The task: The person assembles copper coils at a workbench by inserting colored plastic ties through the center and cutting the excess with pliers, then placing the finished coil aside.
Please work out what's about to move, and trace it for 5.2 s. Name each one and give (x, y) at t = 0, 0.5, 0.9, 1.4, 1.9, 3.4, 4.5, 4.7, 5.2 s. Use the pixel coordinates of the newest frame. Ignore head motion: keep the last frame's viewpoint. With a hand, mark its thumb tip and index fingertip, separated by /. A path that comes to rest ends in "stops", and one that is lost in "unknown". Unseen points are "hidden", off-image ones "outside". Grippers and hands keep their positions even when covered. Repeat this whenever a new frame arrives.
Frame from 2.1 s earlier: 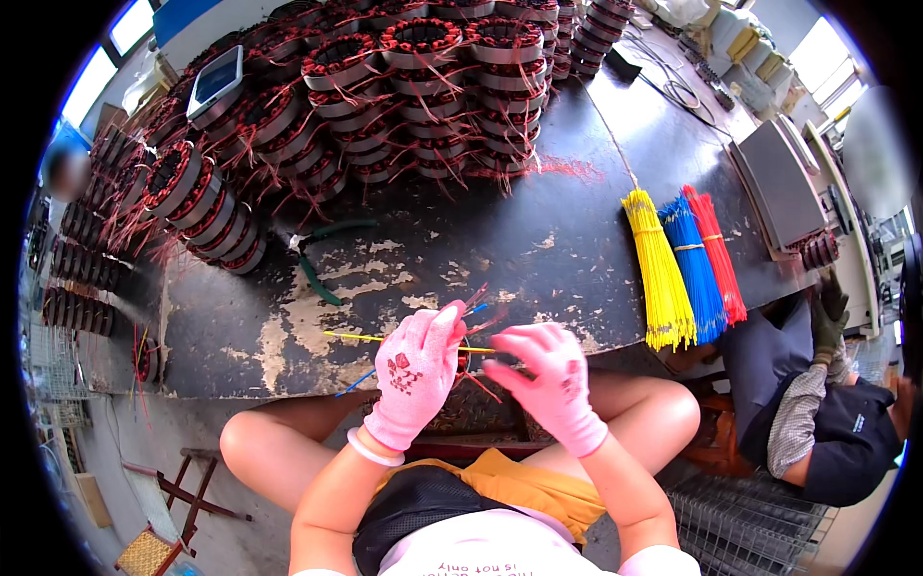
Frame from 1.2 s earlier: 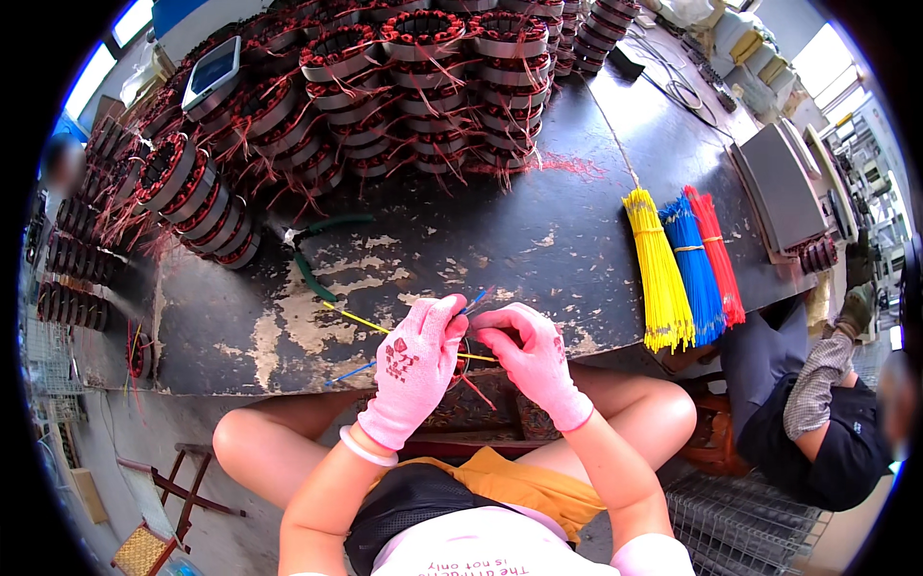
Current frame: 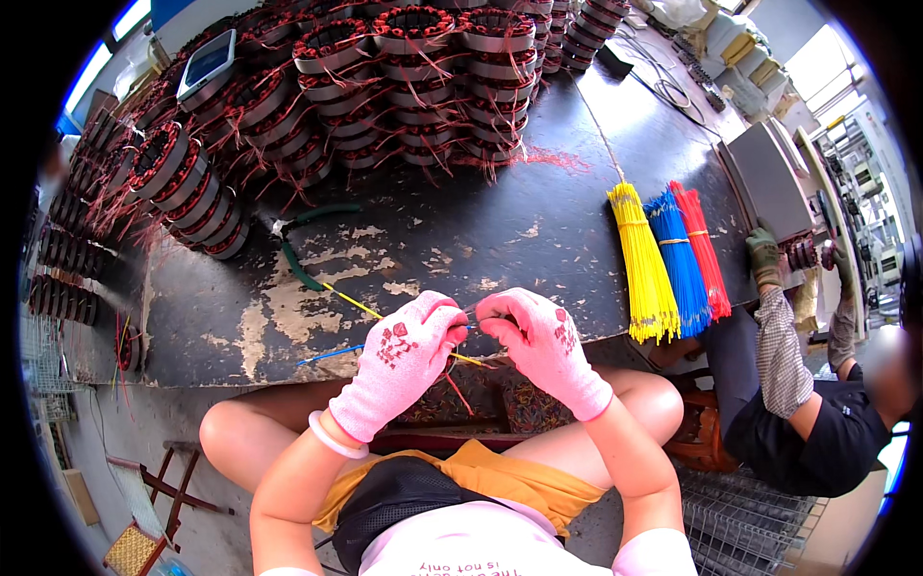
copper-wound stator coil: (440, 357) (437, 348) (440, 348) (437, 347) (435, 350) (431, 353) (424, 352) (428, 350) (419, 352)
blue wire tie: (355, 348) (361, 347) (363, 346) (365, 346) (365, 344) (361, 342) (361, 345) (442, 340) (434, 336)
left hand: (458, 336)/(459, 322) (467, 341)/(464, 325) (465, 342)/(464, 330) (466, 344)/(467, 331) (463, 344)/(466, 334) (458, 351)/(462, 341) (463, 353)/(463, 339) (423, 338)/(436, 317) (415, 330)/(432, 305)
right hand: (487, 325)/(484, 312) (481, 320)/(480, 310) (486, 344)/(481, 311) (496, 341)/(486, 323) (482, 340)/(486, 315) (483, 355)/(493, 341) (479, 347)/(477, 329) (484, 346)/(462, 336) (683, 300)/(683, 301)

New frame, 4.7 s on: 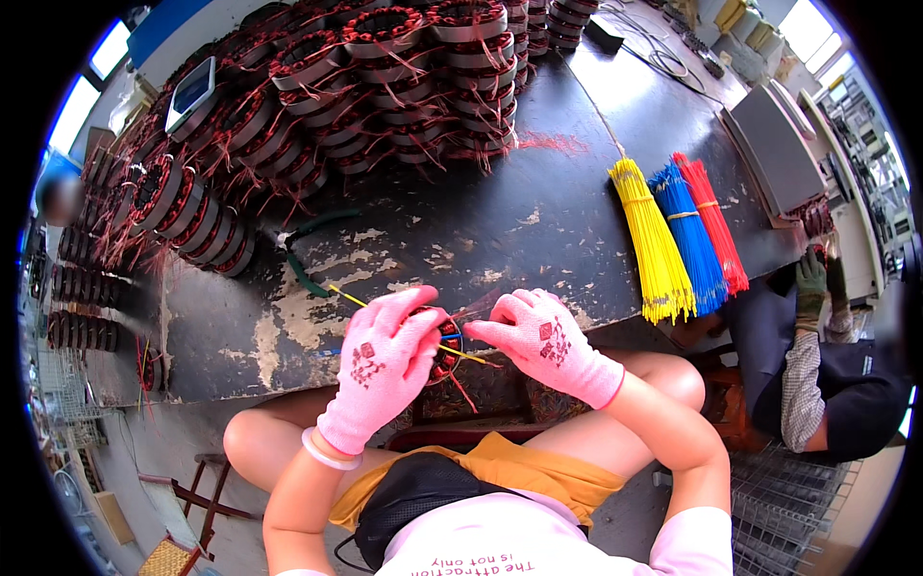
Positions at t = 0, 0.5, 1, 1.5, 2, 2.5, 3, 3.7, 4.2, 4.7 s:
red wire tie: hidden hidden hidden (588, 377) (403, 330) (394, 328) stops
left hand: (430, 336)/(441, 314) (423, 328)/(437, 303) (417, 327)/(430, 303) (541, 371)/(574, 348) (439, 315)/(440, 296) (439, 317)/(442, 293) (439, 309)/(443, 291) (445, 317)/(449, 295) (444, 319)/(450, 297) (447, 318)/(450, 303)
right hand: (493, 339)/(470, 331) (696, 278)/(697, 279) (732, 280)/(735, 277) (606, 378)/(608, 359) (474, 305)/(484, 309) (498, 316)/(517, 305) (466, 318)/(467, 307) (482, 322)/(479, 316) (517, 323)/(517, 304) (489, 328)/(485, 317)

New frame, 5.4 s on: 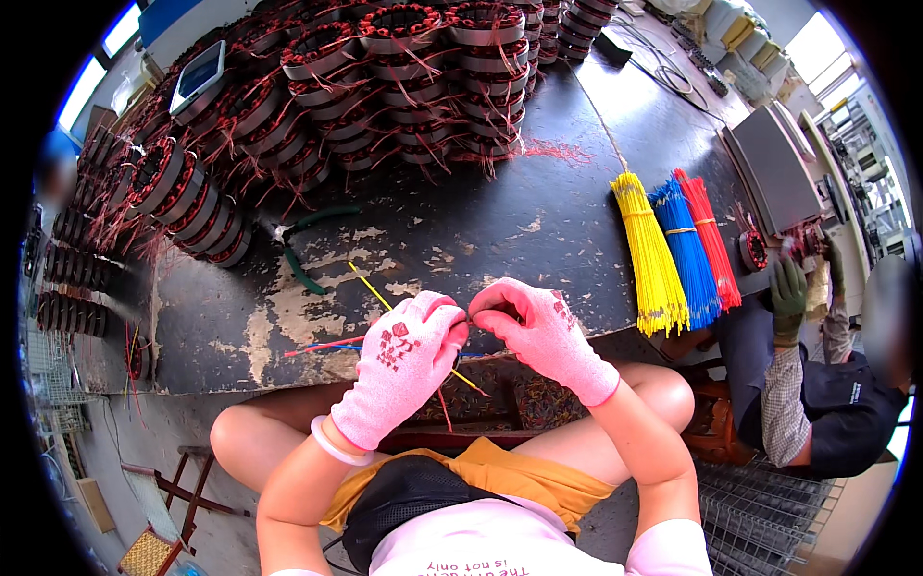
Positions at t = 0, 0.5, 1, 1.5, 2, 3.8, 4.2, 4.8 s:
copper-wound stator coil: (436, 354) (439, 351) (437, 349) (435, 349) (436, 352) (426, 355) (424, 353) (416, 347)
blue wire tie: (356, 347) (365, 344) (366, 335) (366, 335) (365, 336) (355, 331) (356, 332) (424, 350)
red wire tie: (382, 336) (400, 335) stops
left hand: (459, 335)/(456, 321) (465, 339)/(466, 328) (468, 340)/(468, 329) (463, 338)/(468, 329) (466, 341)/(470, 330) (459, 348)/(464, 335) (461, 350)/(464, 338) (412, 388)/(435, 315)
right hand: (481, 318)/(477, 308) (493, 342)/(484, 304) (495, 337)/(492, 321) (495, 333)/(490, 303) (490, 335)/(492, 323) (491, 346)/(492, 333) (491, 346)/(489, 324) (501, 347)/(461, 332)

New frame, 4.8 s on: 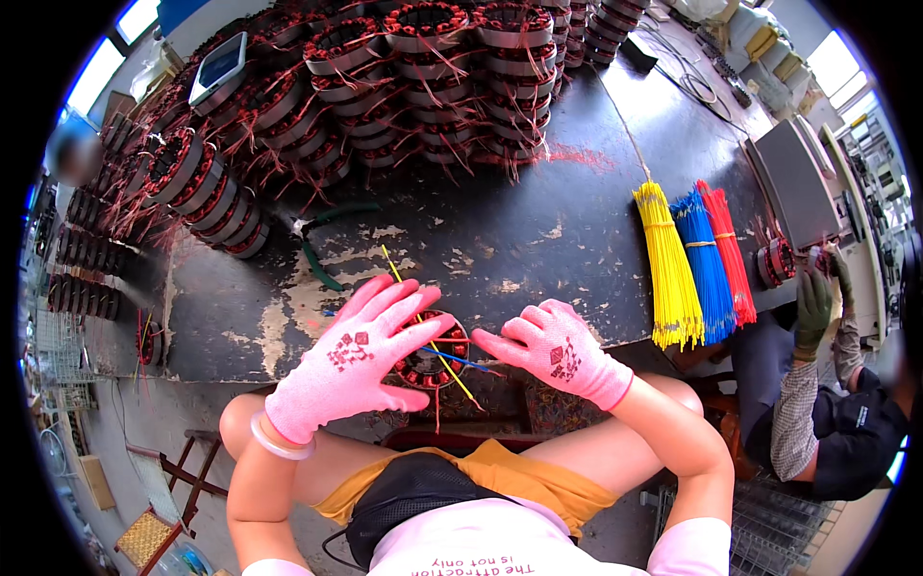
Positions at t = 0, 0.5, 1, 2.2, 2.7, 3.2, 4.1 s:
copper-wound stator coil: (428, 350) (441, 357) (450, 352) (401, 295) stops
blue wire tie: (437, 353) (458, 346) (465, 345) (404, 290) (407, 282) stops
yellow wire tie: (425, 331) (421, 333) (425, 320) (395, 282) (388, 283) stops
red wire tie: (418, 337) hidden hidden (389, 283) stops
green-handled cutting pliers: (322, 236) (322, 236) (321, 241) (498, 308) (513, 322) (499, 313) (495, 307)
left hand: (422, 389)/(449, 319) (459, 389)/(446, 313) (456, 390)/(458, 306) (397, 335)/(418, 250) (399, 332)/(397, 248) stops
right hand: (514, 352)/(475, 336) (368, 280)/(384, 229) (330, 262)/(353, 221) (497, 309)/(484, 327) (516, 319)/(495, 343) (503, 311)/(484, 334) (500, 300)/(485, 329)

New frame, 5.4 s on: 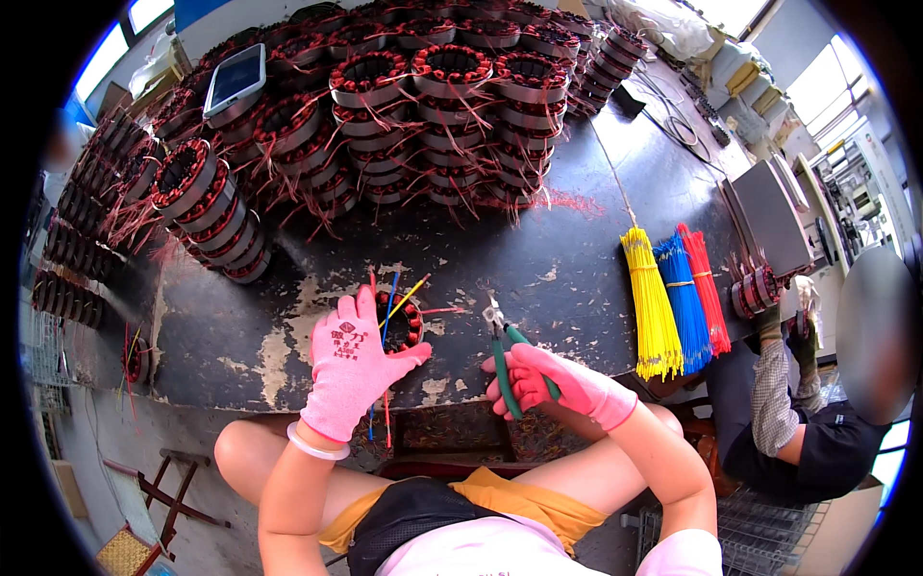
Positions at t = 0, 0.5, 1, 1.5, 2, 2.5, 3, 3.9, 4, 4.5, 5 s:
copper-wound stator coil: (392, 323) (394, 321) (331, 333) (225, 355) (228, 353) (107, 377) (132, 355) (139, 353) (135, 355) (126, 359) (126, 359)
blue wire tie: (387, 331) (386, 330) (325, 319) (220, 344) (220, 341) (109, 357) (126, 342) hidden hidden hidden hidden
yellow wire tie: (382, 324) (383, 322) (315, 333) (219, 346) (220, 346) (102, 382) (119, 356) (124, 353) (121, 351) (111, 364) (111, 364)
red wire tie: (379, 346) (381, 347) (313, 359) (214, 365) (213, 340) (88, 381) (115, 352) (121, 346) (118, 345) (93, 398) (93, 398)
green-handled cutting pliers: (506, 347) (481, 345) (439, 313) (323, 279) stops
left hand: (420, 354)/(367, 288) (423, 351)/(364, 292) (348, 363)/(306, 300) (246, 377)/(201, 329) (249, 371)/(204, 329) (141, 384)/(95, 354) (146, 358)/(115, 332) (160, 371)/(117, 330) (158, 372)/(113, 332) (171, 308)/(139, 275) (405, 374)/(398, 338)
right hand: (515, 343)/(486, 367) (483, 337)/(465, 366) (430, 348)/(451, 309) (373, 376)/(364, 323) (480, 351)/(467, 298) (545, 294)/(539, 262) (508, 332)/(500, 295) (502, 333)/(495, 295) (495, 335)/(490, 296) (478, 336)/(475, 299) (618, 85)/(605, 60)

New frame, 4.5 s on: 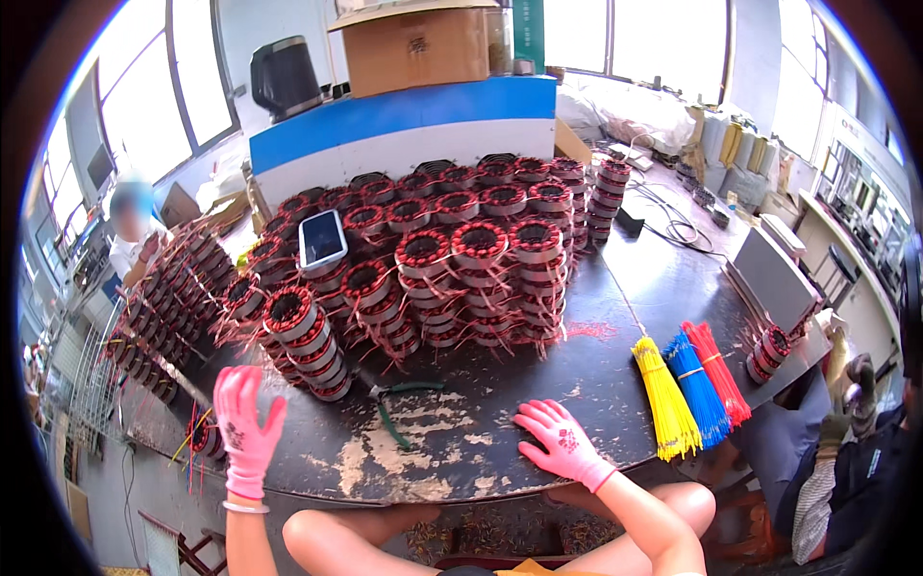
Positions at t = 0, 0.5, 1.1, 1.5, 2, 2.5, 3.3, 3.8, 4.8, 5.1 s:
copper-wound stator coil: (535, 239) (535, 239) (568, 240) (490, 457) (470, 470) (489, 470) (483, 473) (507, 466) (489, 479) (489, 479)
yellow wire tie: hidden hidden hidden hidden hidden (639, 445) (568, 432) (513, 419) (456, 470) (458, 468)
left hand: (274, 401)/(254, 370) (464, 475)/(460, 446) (462, 479)/(455, 451) (459, 490)/(477, 466) (479, 506)/(482, 474) (504, 504)/(497, 470) (482, 490)/(486, 459) (535, 509)/(533, 496) (498, 457)/(502, 440) (499, 455)/(499, 439)
right hand: (524, 445)/(521, 417) (601, 235)/(589, 217) (590, 282)/(584, 259) (521, 466)/(500, 455) (676, 454)/(677, 473) (659, 499)/(652, 516) (702, 424)/(692, 441) (600, 515)/(604, 515) (506, 466)/(505, 456) (511, 469)/(509, 464)

